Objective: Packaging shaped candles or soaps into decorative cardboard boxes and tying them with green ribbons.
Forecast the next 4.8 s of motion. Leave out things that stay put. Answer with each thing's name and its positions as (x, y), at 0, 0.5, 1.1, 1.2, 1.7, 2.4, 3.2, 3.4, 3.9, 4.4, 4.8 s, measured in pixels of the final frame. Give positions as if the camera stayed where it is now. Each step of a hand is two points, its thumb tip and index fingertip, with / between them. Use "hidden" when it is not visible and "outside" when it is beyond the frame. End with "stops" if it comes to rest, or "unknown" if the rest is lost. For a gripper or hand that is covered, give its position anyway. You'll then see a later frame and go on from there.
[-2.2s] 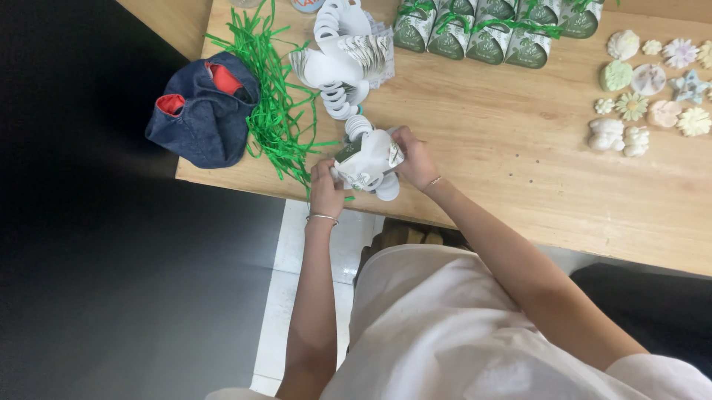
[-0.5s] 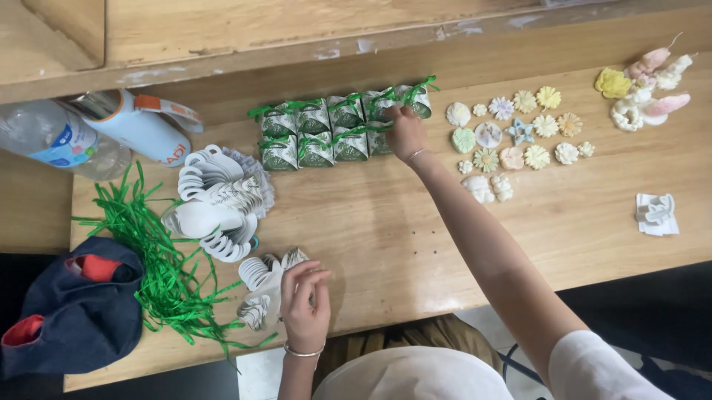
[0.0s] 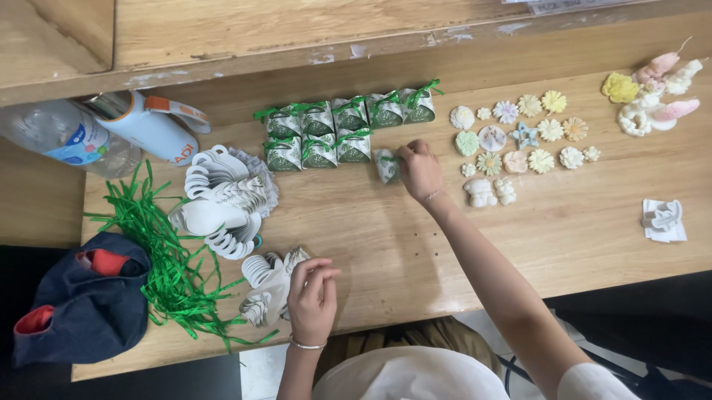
green and white gift box: (387, 167) (379, 260) (383, 258) (384, 256) (378, 258) (375, 248) (378, 246) (376, 246) (378, 247) (355, 249) (355, 249)
green ribbon: (390, 161) (378, 257) (405, 252) (407, 253) (394, 255) (380, 238) (386, 233) (381, 235) (402, 233) (372, 314) (301, 380)
left hand: (329, 276)/(334, 270) (388, 268)/(370, 236) (387, 274)/(373, 242) (389, 274)/(374, 242) (388, 273)/(369, 244) (383, 253)/(368, 241) (385, 255)/(370, 244) (384, 255)/(371, 243) (383, 254)/(368, 243) (382, 288)/(364, 253) (299, 331)/(281, 297)
right hand: (401, 164)/(396, 156) (385, 252)/(374, 243) (431, 234)/(426, 230) (446, 221)/(440, 218) (383, 256)/(389, 253) (382, 240)/(384, 235) (387, 236)/(387, 234) (384, 236)/(389, 233) (430, 212)/(425, 212) (375, 271)/(371, 270) (319, 320)/(303, 318)

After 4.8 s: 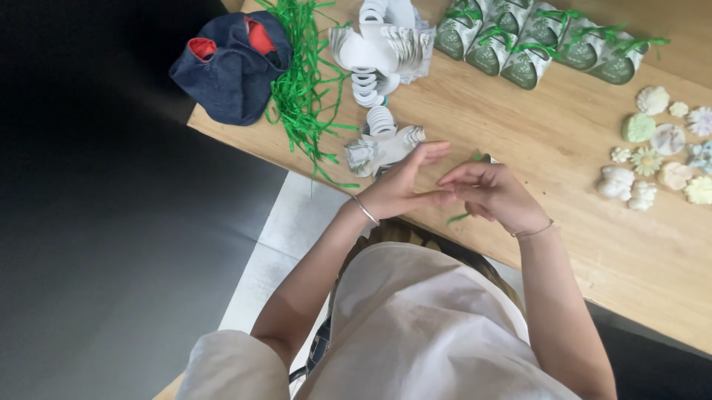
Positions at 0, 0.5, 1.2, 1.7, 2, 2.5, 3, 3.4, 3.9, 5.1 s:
green and white gift box: (485, 160) (485, 160) (485, 160) (494, 165) (493, 173) (508, 180) (516, 176) (507, 171) (493, 181) (478, 185)
green ribbon: (457, 216) (416, 127) hidden hidden hidden hidden hidden hidden hidden hidden
left hand: (450, 188)/(447, 155) (352, 116)/(362, 128) (325, 67)/(310, 44) (472, 166)/(473, 109) (489, 211)/(486, 148) (482, 197)/(496, 152) (491, 174)/(491, 158) (488, 176)/(496, 159) (486, 182)/(481, 173) (460, 189)/(458, 177)
right hand: (458, 194)/(446, 184) (462, 123)/(457, 113) (539, 145)/(530, 139) (479, 188)/(501, 141) (487, 172)/(500, 156) (543, 176)/(529, 170) (545, 178)/(537, 169) (490, 182)/(499, 160) (490, 184)/(493, 169) (471, 190)/(485, 177)

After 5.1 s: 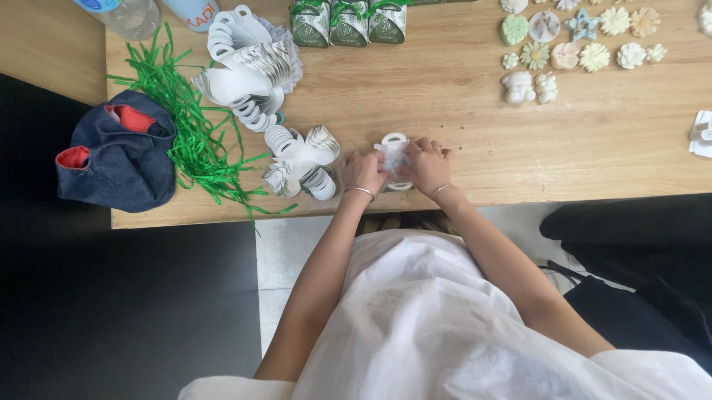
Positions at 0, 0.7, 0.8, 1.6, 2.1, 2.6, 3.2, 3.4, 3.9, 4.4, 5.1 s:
clear plastic bag with printed paper: (393, 157) (420, 122) (418, 119) (438, 79) (413, 112) (405, 109) (411, 120) (409, 116) (399, 114) (353, 108) (361, 132)
pale blue flower candle: hidden (419, 133) (417, 130) (436, 71) (414, 114) (410, 106) (417, 117) (421, 114) (441, 115) (449, 109) (445, 109)
left hand: (389, 174)/(381, 164) (405, 105)/(394, 86) (414, 109)/(414, 95) (434, 119)/(416, 90) (406, 130)/(405, 117) (394, 118)/(383, 111) (403, 123)/(387, 126) (401, 115)/(389, 120) (396, 119)/(393, 114) (344, 108)/(337, 100) (355, 132)/(341, 121)
right hand: (399, 169)/(405, 151) (429, 103)/(426, 105) (425, 100)/(423, 105) (462, 97)/(463, 99) (472, 87)/(457, 93) (472, 101)/(451, 112) (428, 122)/(424, 112) (438, 119)/(426, 104) (436, 121)/(421, 110) (445, 123)/(452, 77) (474, 96)/(455, 75)

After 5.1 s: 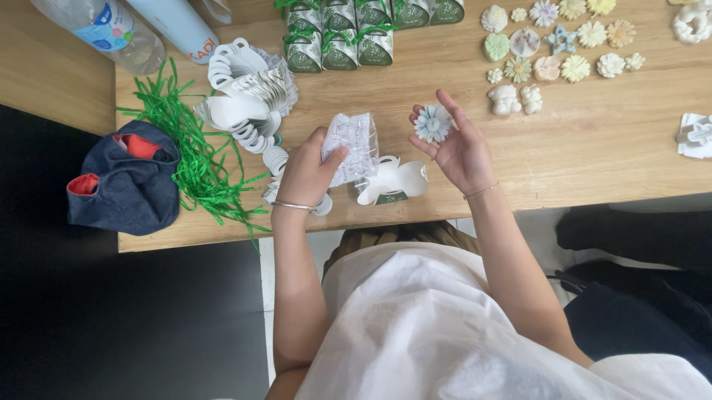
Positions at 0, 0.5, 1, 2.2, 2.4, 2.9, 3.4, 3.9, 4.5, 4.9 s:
clear plastic bag with printed paper: (352, 149) (354, 151) (354, 153) (357, 164) (362, 164) (344, 171) (345, 183) (372, 155) (413, 152) (385, 164)
pale blue flower candle: (432, 123) (439, 118) (440, 121) (486, 125) (505, 123) (574, 125) (569, 112) (553, 106) stops
left hand: (346, 149)/(332, 139) (349, 151)/(336, 141) (350, 154)/(337, 142) (362, 159)/(349, 149) (366, 159)/(356, 152) (354, 167)/(344, 162) (351, 178)/(342, 169) (390, 153)/(380, 137) (401, 142)/(381, 119) (359, 156)/(319, 119)
right hand: (458, 110)/(439, 91) (455, 126)/(447, 101) (449, 133)/(452, 118) (496, 121)/(493, 104) (517, 124)/(522, 107) (575, 134)/(583, 131) (568, 120)/(576, 122) (576, 110)/(581, 113) (434, 135)/(429, 126) (383, 142)/(390, 110)

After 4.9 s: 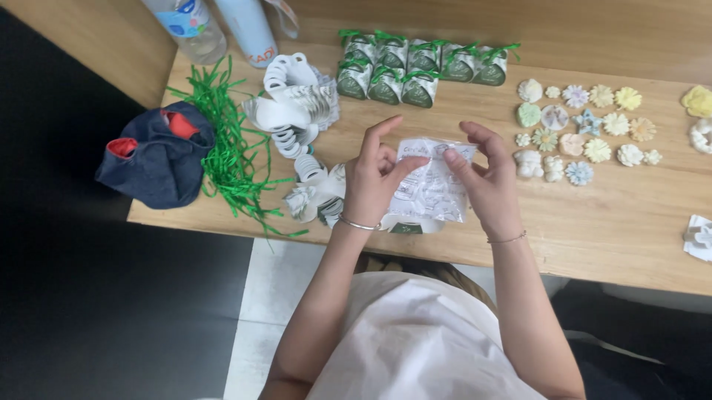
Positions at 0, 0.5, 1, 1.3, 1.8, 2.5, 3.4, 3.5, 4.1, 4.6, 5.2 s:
green and white gift box: (409, 223) (409, 223) (409, 223) (409, 223) (409, 223) (409, 223) (422, 167) (437, 159) (328, 193) stops
clear plastic bag with printed paper: (432, 180) (413, 199) (429, 165) (401, 120) (340, 112) (343, 103) stops
large stack of flat box blanks: (291, 107) (291, 107) (291, 107) (291, 107) (278, 93) (300, 101) stops
left hand: (423, 162)/(396, 121) (389, 163)/(377, 166) (342, 134)/(320, 125) (346, 96)/(291, 64) (287, 87)/(243, 62) (316, 111)/(280, 84) (303, 202)/(277, 182) (303, 202)/(282, 182) (302, 210)/(290, 195) (320, 201)/(296, 188) (321, 203)/(303, 191)
right hand: (448, 155)/(462, 129) (416, 162)/(416, 166) (441, 131)/(443, 138) (406, 102)/(410, 93) (340, 84)/(340, 75) (402, 120)/(402, 109) (440, 168)/(439, 155) (440, 159)/(433, 147) (354, 173)/(346, 171) (353, 183)/(351, 174) (344, 198)/(341, 169)

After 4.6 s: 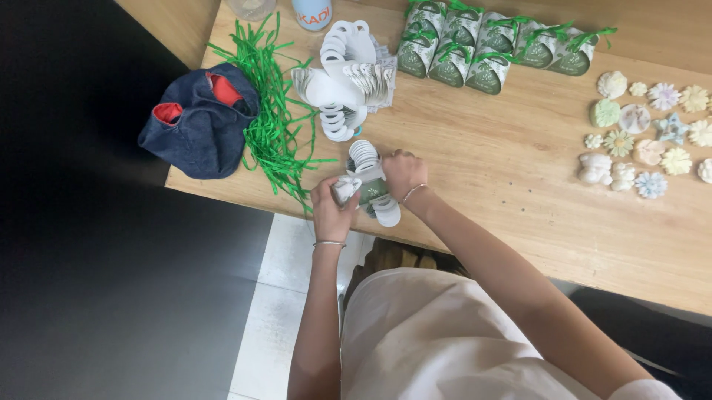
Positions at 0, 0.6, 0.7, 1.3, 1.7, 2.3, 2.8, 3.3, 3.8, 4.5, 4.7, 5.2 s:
green and white gift box: (363, 186) (366, 189) (367, 187) (371, 186) (390, 177) (418, 177) stops
green and white gift box: (487, 73) (487, 73) (487, 73) (487, 73) (487, 73) (487, 73) (499, 88) (494, 193) (486, 211) (489, 212) (492, 210) (485, 206)
green ribbon: (493, 57) (493, 57) (493, 57) (493, 57) (493, 57) (493, 57) (502, 78) (491, 189) (481, 202) (508, 192) (538, 181) (484, 194)
left hand: (360, 195)/(337, 179) (360, 197)/(342, 181) (356, 199)/(339, 183) (361, 206)/(339, 184) (385, 190)/(342, 150) (503, 93)/(515, 66) (499, 89)/(511, 84) (493, 193)/(500, 182) (486, 209)/(491, 196) (485, 207)/(487, 196) (486, 207)/(488, 195) (474, 186)/(466, 180)
right hand: (394, 178)/(392, 168) (383, 192)/(383, 162) (386, 199)/(380, 163) (408, 179)/(393, 153) (456, 194)/(464, 170) (473, 217)/(477, 200) (477, 214)/(480, 201) (524, 210)/(526, 191) (516, 202)/(511, 195) (556, 180)/(552, 177) (610, 169)/(609, 164) (510, 207)/(512, 201)

